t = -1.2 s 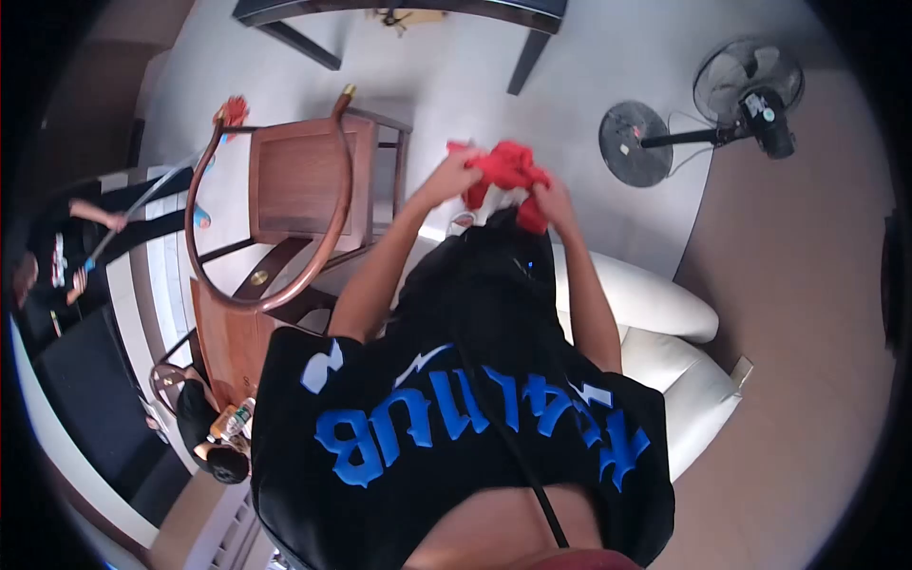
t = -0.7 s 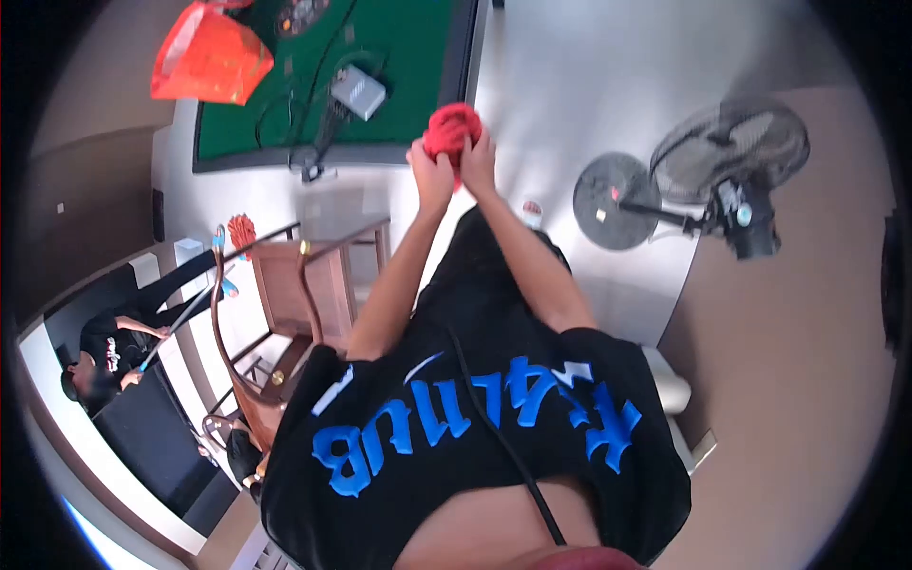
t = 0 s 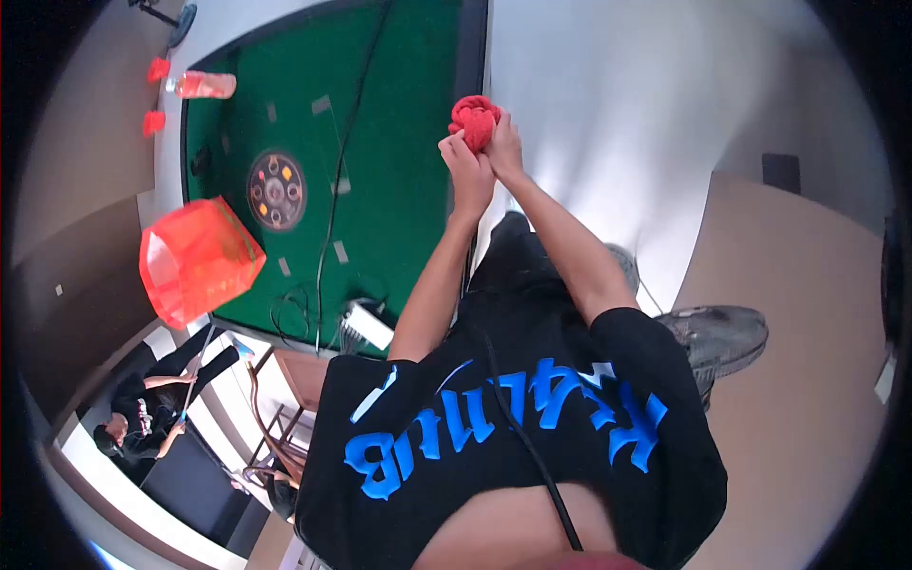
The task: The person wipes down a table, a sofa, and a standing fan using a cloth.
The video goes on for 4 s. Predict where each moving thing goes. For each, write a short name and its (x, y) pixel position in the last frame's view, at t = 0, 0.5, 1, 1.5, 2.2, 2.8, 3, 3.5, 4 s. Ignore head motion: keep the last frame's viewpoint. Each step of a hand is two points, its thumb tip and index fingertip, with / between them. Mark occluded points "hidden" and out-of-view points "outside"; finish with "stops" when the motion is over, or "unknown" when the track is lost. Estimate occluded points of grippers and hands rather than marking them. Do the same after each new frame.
red cloth: (475, 121) outside outside outside outside (301, 24) (268, 36) (250, 32) outside
left hand: (476, 153)/(464, 130) outside outside outside outside/(325, 21) (309, 9)/(297, 27) (273, 21)/(261, 37) (268, 18)/(256, 28) outside
right hand: (482, 126)/(496, 111) outside outside outside outside (322, 8)/(298, 17) (290, 17)/(269, 27) (270, 19)/(250, 31) outside

